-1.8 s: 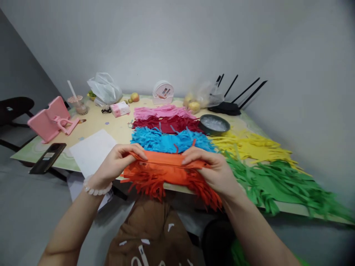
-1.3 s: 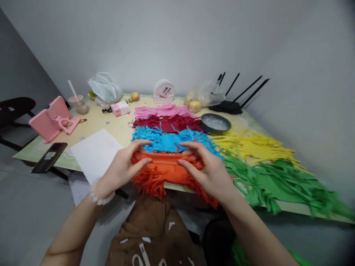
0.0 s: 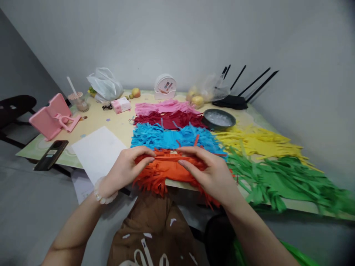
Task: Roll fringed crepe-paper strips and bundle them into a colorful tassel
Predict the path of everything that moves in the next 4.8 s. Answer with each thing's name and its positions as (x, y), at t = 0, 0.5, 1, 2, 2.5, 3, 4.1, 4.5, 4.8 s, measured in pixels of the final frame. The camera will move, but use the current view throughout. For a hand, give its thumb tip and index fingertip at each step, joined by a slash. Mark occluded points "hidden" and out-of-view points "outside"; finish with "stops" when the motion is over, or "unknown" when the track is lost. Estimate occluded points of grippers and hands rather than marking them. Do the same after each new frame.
orange fringed crepe-paper strip: (166, 156) (169, 158) (178, 161) (174, 159) (177, 142) (150, 127) (150, 135) (172, 133) (176, 138)
left hand: (153, 158)/(155, 158) (156, 159)/(158, 161) (158, 163)/(162, 166) (162, 163)/(173, 160) (163, 145)/(168, 140) (140, 110)/(138, 115) (147, 122)/(144, 126) (171, 122)/(172, 124) (180, 133)/(182, 135)
right hand: (181, 161)/(178, 155) (182, 162)/(173, 161) (190, 165)/(184, 168) (171, 163)/(169, 168) (171, 141)/(168, 137) (211, 112)/(213, 111) (207, 117)/(209, 117) (199, 109)/(196, 115) (188, 130)/(187, 132)

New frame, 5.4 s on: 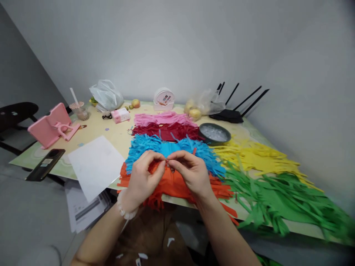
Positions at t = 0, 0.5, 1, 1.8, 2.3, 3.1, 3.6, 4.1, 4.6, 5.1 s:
orange fringed crepe-paper strip: (162, 174) (162, 177) (154, 181) (80, 128) (100, 129) (105, 131) stops
blue fringed crepe-paper strip: hidden hidden hidden hidden hidden (176, 150) (169, 145) (143, 135) (103, 117) (151, 153)
left hand: (164, 162)/(166, 165) (167, 166)/(164, 164) (165, 170)/(164, 166) (89, 122)/(88, 122) (122, 124)/(123, 123) (171, 154)/(172, 153) (169, 136)/(170, 135) (130, 124)/(131, 126) (97, 112)/(99, 110) (143, 153)/(146, 150)
right hand: (167, 161)/(167, 160) (168, 160)/(168, 162) (164, 164)/(164, 168) (164, 160)/(162, 163) (178, 158)/(174, 155) (182, 153)/(182, 155) unknown

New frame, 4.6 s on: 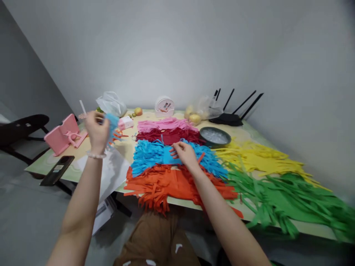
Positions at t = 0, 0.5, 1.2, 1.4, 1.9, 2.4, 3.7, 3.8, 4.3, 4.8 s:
blue fringed crepe-paper strip: (111, 124) (155, 155) (167, 157) (167, 157) (173, 160) (169, 158) (171, 163) stops
left hand: (106, 120)/(108, 118) (148, 155)/(151, 152) (144, 153)/(153, 151) (140, 154)/(149, 154) (168, 158)/(160, 162) (160, 158)/(153, 156) (152, 166)/(157, 169) (151, 166)/(157, 170) (158, 164)/(154, 161) (157, 163)/(158, 162)
right hand: (170, 142)/(168, 145) (164, 153)/(158, 151) (195, 162)/(177, 153) (199, 161)/(181, 157) (200, 166)/(178, 155) (182, 157)/(188, 163) (191, 167)/(187, 170) (192, 168)/(188, 171) (184, 166)/(185, 165) (185, 164)/(182, 163)

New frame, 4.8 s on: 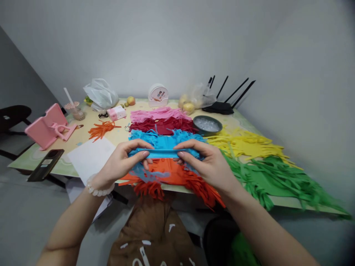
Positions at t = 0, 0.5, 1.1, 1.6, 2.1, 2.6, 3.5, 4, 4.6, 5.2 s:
blue fringed crepe-paper strip: (163, 154) (163, 152) (163, 151) (162, 153) (162, 157) (163, 151) (166, 157) (163, 155) (142, 140) (145, 145)
left hand: (151, 153)/(152, 152) (152, 155)/(151, 158) (150, 156)/(156, 149) (145, 158)/(157, 162) (160, 157)/(155, 163) (152, 154)/(157, 155) (157, 157)/(162, 158) (158, 148)/(164, 145) (134, 116)/(135, 123) (146, 127)/(144, 130)
right hand: (179, 153)/(176, 152) (177, 153)/(172, 153) (174, 153)/(168, 150) (175, 153)/(169, 152) (172, 156)/(171, 159) (175, 154)/(170, 154) (175, 160)/(166, 154) (167, 147)/(164, 149) (204, 117)/(205, 117) (206, 119)/(208, 119)

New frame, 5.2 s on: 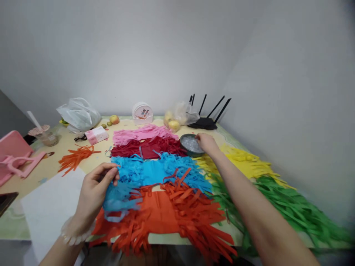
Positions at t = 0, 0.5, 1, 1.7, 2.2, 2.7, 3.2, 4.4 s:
blue fringed crepe-paper strip: (118, 196) (128, 223) (129, 260) (132, 251) (127, 263) (127, 261) (124, 262) (82, 244)
left hand: (119, 169)/(119, 170) (137, 189)/(139, 188) (135, 213)/(138, 216) (134, 221)/(141, 211) (136, 219)/(138, 223) (136, 218)/(133, 221) (136, 226)/(134, 216) (71, 205)/(75, 208)
right hand: (192, 140)/(194, 139) (160, 175)/(161, 168) (139, 219)/(142, 216) (141, 219)/(139, 218) (137, 225)/(138, 221) (138, 223)/(139, 212) (133, 229)/(136, 222) (127, 207)/(126, 200)

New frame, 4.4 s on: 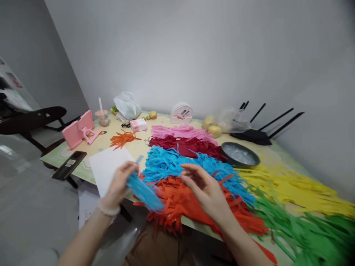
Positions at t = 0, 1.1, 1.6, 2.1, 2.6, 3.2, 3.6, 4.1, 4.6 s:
blue fringed crepe-paper strip: (143, 191) (125, 138) stops
dark red fringed crepe-paper strip: hidden (194, 144) (191, 140) (156, 115) (152, 102) (105, 121) (177, 191) (196, 209) (209, 206)
left hand: (136, 163)/(135, 168) (190, 153)/(190, 149) (189, 136)/(190, 137) (145, 114)/(146, 115) (143, 107)/(146, 104) (84, 120)/(86, 115) (164, 193)/(167, 195) (165, 194)/(174, 191) (163, 199)/(185, 212)
right hand: (184, 175)/(181, 172) (198, 150)/(196, 151) (186, 151)/(184, 148) (188, 135)/(189, 136) (195, 138)/(193, 131) (207, 148)/(204, 132) (179, 197)/(170, 174) (228, 207)/(216, 204) (265, 224)/(241, 224)

